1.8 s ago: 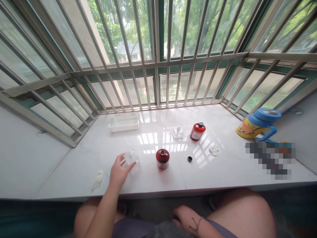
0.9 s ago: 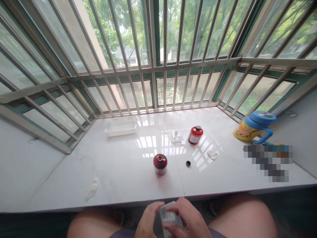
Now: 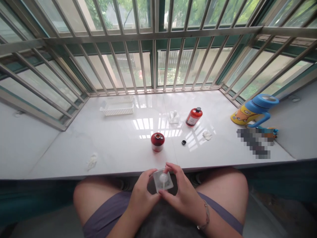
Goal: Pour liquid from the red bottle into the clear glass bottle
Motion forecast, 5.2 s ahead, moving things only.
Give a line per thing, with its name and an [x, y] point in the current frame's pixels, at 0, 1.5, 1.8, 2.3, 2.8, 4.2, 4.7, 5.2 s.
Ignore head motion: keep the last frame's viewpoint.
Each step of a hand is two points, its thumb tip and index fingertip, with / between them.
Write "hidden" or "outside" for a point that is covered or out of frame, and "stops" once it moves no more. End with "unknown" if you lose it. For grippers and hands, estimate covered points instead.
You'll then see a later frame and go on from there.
clear square bottle: [163, 182] [162, 178] [163, 179] [163, 177] [163, 176] [156, 169] [152, 169] [157, 170]
white pump dispenser top: [163, 178] [162, 174] [164, 174] [164, 174] [164, 172] [206, 148] [213, 139] [211, 140]
left hand: [160, 191]/[157, 172] [159, 186]/[155, 168] [161, 186]/[156, 168] [162, 186]/[158, 168] [161, 183]/[157, 166] [159, 176]/[151, 161] [155, 176]/[147, 162] [159, 179]/[151, 162]
right hand: [165, 190]/[166, 166] [165, 188]/[167, 164] [164, 190]/[166, 165] [163, 186]/[168, 162] [164, 176]/[168, 159] [200, 149]/[212, 138] [209, 138]/[216, 132] [189, 154]/[189, 148]

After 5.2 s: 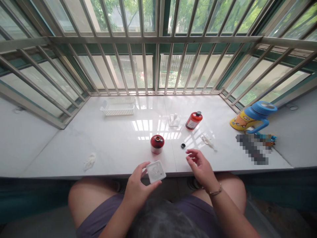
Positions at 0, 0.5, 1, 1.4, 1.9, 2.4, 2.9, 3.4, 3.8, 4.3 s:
clear square bottle: [156, 172] [169, 171] [174, 168] [176, 168] [177, 166] [180, 161] [179, 159] [187, 154] [190, 148] [187, 148]
red bottle without cap: [157, 144] [157, 144] [157, 144] [157, 144] [157, 144] [157, 144] [157, 144] [157, 144] [158, 142] [162, 152]
left hand: [158, 181]/[150, 164] [171, 183]/[164, 160] [177, 184]/[168, 154] [181, 182]/[172, 154] [185, 184]/[173, 152] [183, 180]/[168, 150] [182, 171]/[173, 149] [168, 160]/[157, 140] [164, 149]/[156, 135] [170, 163]/[161, 142]
right hand: [188, 157]/[188, 151] [181, 160]/[162, 162] [186, 158]/[172, 156] [189, 156]/[177, 156] [193, 155]/[181, 155] [197, 151]/[182, 150] [195, 160]/[182, 150] [207, 152]/[191, 146] [210, 146]/[194, 140] [204, 147]/[191, 140]

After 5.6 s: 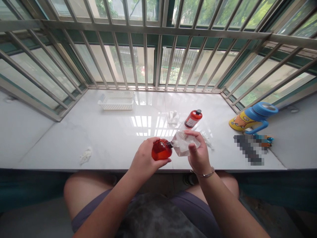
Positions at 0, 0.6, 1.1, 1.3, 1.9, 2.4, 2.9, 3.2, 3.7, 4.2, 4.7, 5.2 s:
red bottle without cap: [161, 150] [161, 150] [161, 150] [161, 151] [162, 153] [161, 154] [161, 154] [161, 154] [162, 155] stops
left hand: [168, 160]/[160, 140] [168, 160]/[160, 141] [168, 161]/[159, 141] [168, 161]/[159, 142] [169, 164]/[160, 144] [169, 164]/[159, 145] [169, 165]/[160, 145] [169, 165]/[160, 146] [169, 165]/[160, 146] [169, 167]/[161, 147] stops

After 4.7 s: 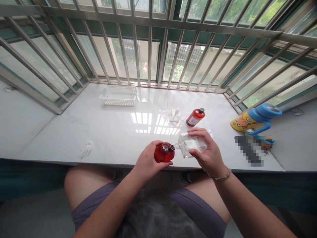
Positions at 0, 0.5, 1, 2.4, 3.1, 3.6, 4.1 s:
right hand: [188, 150]/[189, 135] [187, 152]/[189, 137] [186, 153]/[189, 138] [182, 156]/[186, 139] [181, 157]/[184, 140] unknown

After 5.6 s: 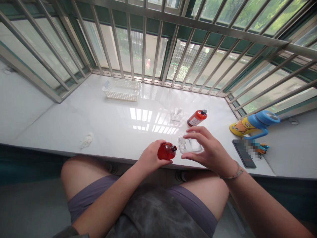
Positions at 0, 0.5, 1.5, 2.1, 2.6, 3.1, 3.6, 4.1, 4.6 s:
clear square bottle: [190, 145] [189, 146] [188, 146] [190, 144] [181, 148] [180, 149] [179, 146] stops
red bottle without cap: [166, 151] [166, 152] [166, 152] [166, 151] [154, 144] [147, 133] [145, 134] stops
left hand: [171, 163]/[167, 144] [172, 163]/[168, 144] [171, 163]/[168, 144] [171, 163]/[167, 144] [161, 151]/[153, 135] [154, 139]/[145, 125] [152, 139]/[143, 126] [118, 152]/[118, 148] [84, 169]/[66, 165]
right hand: [182, 156]/[185, 138] [182, 157]/[183, 139] [181, 159]/[182, 140] [184, 154]/[187, 136] [187, 149]/[185, 137] [182, 154]/[186, 143] [188, 151]/[190, 141] [202, 150]/[202, 149] [200, 148]/[201, 146]

